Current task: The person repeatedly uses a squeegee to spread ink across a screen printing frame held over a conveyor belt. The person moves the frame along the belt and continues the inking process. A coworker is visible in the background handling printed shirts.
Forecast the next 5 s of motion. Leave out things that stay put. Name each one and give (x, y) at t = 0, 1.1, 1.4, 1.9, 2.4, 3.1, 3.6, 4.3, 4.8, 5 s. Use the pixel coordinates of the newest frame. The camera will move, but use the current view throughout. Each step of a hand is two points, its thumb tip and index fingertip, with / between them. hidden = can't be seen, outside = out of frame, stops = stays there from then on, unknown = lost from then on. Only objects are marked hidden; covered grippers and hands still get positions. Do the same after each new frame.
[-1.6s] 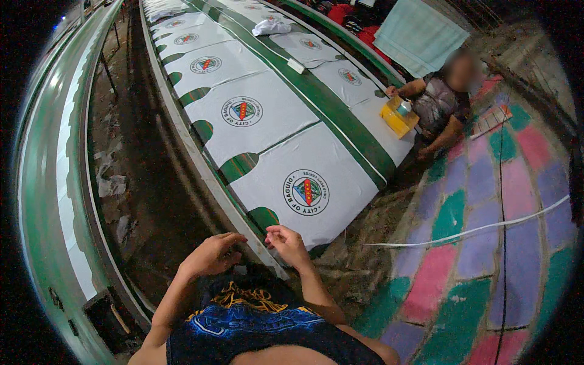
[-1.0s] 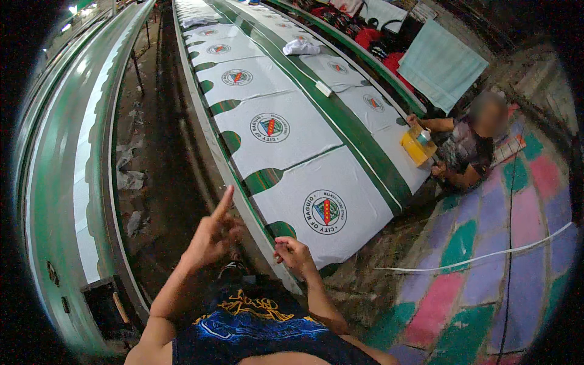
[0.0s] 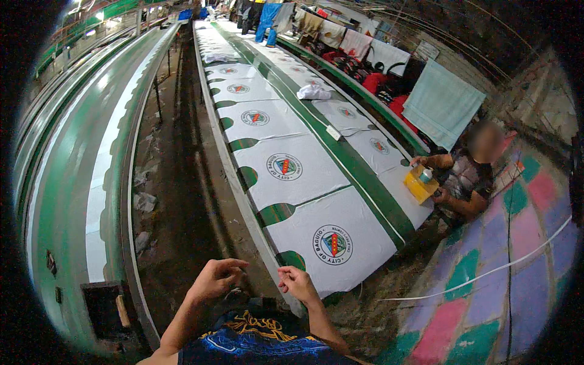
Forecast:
black-inked screen printing frame: (109, 316) (109, 316) (109, 316) (109, 316) (109, 316) (109, 316) (109, 316) (118, 315) (84, 284) (67, 266)
wooden squeegee: (122, 310) (122, 310) (122, 310) (122, 310) (122, 310) (122, 310) (122, 310) (122, 310) (94, 281) (73, 258)
left hand: (236, 277)/(246, 266) (233, 289)/(239, 279) (239, 289)/(247, 278) (233, 294)/(238, 284) (218, 294)/(221, 284) (161, 300)/(160, 291) (119, 341)/(114, 342) (129, 340)/(119, 351) (98, 319)/(88, 328) (78, 301)/(68, 310)
right hand: (279, 273)/(278, 270) (265, 276)/(264, 273) (271, 279)/(270, 276) (263, 280)/(262, 278) (247, 277)/(247, 277) (187, 277)/(187, 276) (134, 273)/(135, 273) (127, 283)/(130, 279) (95, 252)/(99, 255) (75, 227)/(79, 235)

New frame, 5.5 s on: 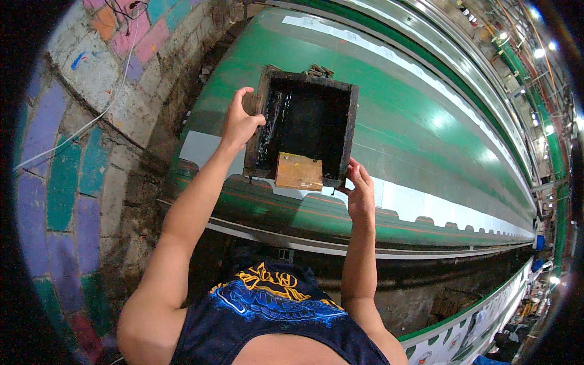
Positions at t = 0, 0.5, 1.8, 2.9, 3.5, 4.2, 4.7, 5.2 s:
black-inked screen printing frame: (303, 128) (304, 142) (292, 183) (293, 184) (293, 183) (281, 131) (282, 151) (277, 181)
wooden squeegee: (299, 172) (300, 182) (288, 216) (299, 177) (290, 220) (281, 177) (277, 198) (275, 220)
left hand: (261, 118)/(252, 89) (266, 132)/(259, 103) (259, 176)/(255, 150) (262, 177)/(255, 148) (263, 175)/(256, 147) (243, 122)/(233, 95) (241, 140)/(232, 111) (242, 170)/(234, 143)
right hand: (356, 164)/(346, 157) (349, 178)/(341, 172) (295, 230)/(294, 215) (310, 187)/(308, 180) (295, 235)/(296, 218) (329, 167)/(331, 153) (321, 187)/(324, 172) (313, 210)/(316, 197)

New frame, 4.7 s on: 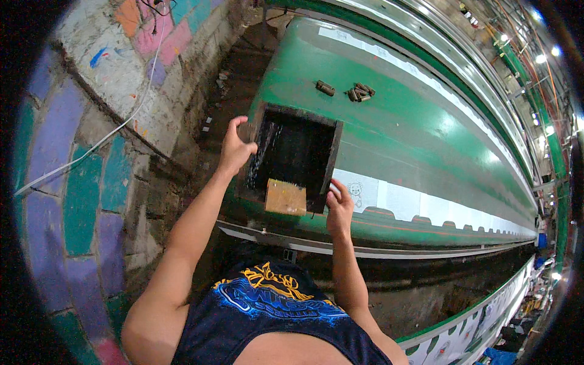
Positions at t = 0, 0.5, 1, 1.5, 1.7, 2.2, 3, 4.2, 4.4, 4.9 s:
black-inked screen printing frame: (292, 158) (287, 186) (284, 185) (289, 187) (290, 187) (289, 189) (301, 177) (315, 191) (314, 192) (316, 198)
wooden squeegee: (286, 197) (283, 222) (283, 221) (287, 214) (296, 175) (287, 221) (299, 216) (313, 227) (312, 227) (312, 233)
left hand: (253, 147)/(246, 120) (254, 176)/(247, 151) (254, 178)/(247, 153) (260, 178)/(252, 154) (262, 178)/(253, 153) (261, 178)/(255, 152) (271, 170)/(268, 148) (289, 184)/(287, 165) (288, 186)/(285, 167) (290, 192)/(286, 171)
right hand: (329, 192)/(332, 179) (321, 217)/(324, 204) (299, 219)/(306, 205) (296, 217)/(294, 213) (306, 184)/(303, 178) (295, 234)/(290, 218) (338, 211)/(342, 202) (347, 224)/(350, 217) (347, 223)/(350, 217) (318, 251)/(321, 226)

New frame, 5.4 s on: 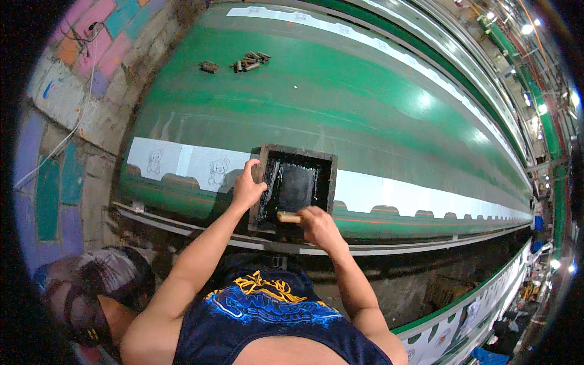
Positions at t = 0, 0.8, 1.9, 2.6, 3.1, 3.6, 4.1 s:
black-inked screen printing frame: (294, 191) (271, 184) (323, 211) hidden hidden hidden hidden
wooden squeegee: (295, 218) (263, 217) hidden hidden hidden hidden hidden
left hand: (263, 184)/(256, 162) (238, 174)/(234, 151) (380, 310)/(390, 305) (374, 353)/(378, 358) (388, 343)/(387, 352) (386, 338)/(383, 347) (396, 325)/(393, 333)
right hand: (307, 228)/(301, 215) (269, 234)/(276, 213) (368, 351)/(388, 360) outside outside outside (382, 356)/outside

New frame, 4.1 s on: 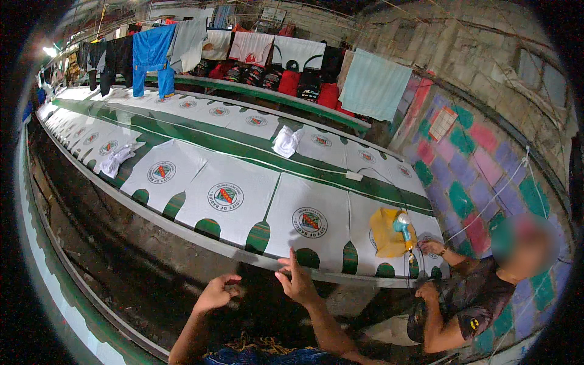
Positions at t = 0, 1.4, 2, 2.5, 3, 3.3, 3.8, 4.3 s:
left hand: (237, 293)/(238, 279) (237, 296)/(237, 284) (232, 295)/(232, 284) (223, 298)/(226, 286) (219, 289)/(216, 278) (218, 285)/(219, 275) (225, 280)/(226, 269) (227, 281)/(226, 269)
right hand: (276, 274)/(292, 247) (279, 279)/(296, 252) (276, 272)/(294, 243) (260, 245)/(277, 208) (246, 228)/(265, 188) (251, 224)/(270, 185) (259, 225)/(277, 188) (257, 239)/(272, 202)

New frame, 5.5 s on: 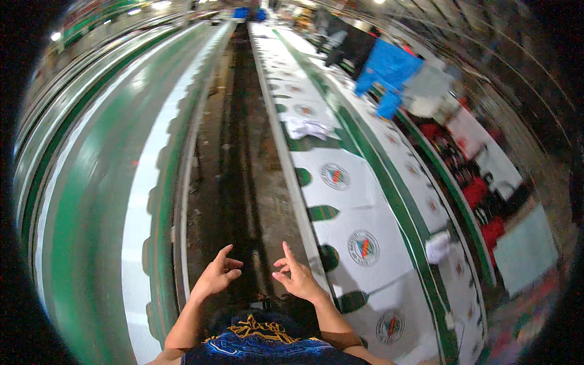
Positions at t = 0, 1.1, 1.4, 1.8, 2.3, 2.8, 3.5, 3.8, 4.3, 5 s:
left hand: (240, 273)/(231, 246) (220, 343)/(205, 344) outside outside unknown
right hand: (274, 274)/(287, 242) (210, 315)/(194, 315) (212, 339)/(196, 340) outside outside outside outside outside outside outside

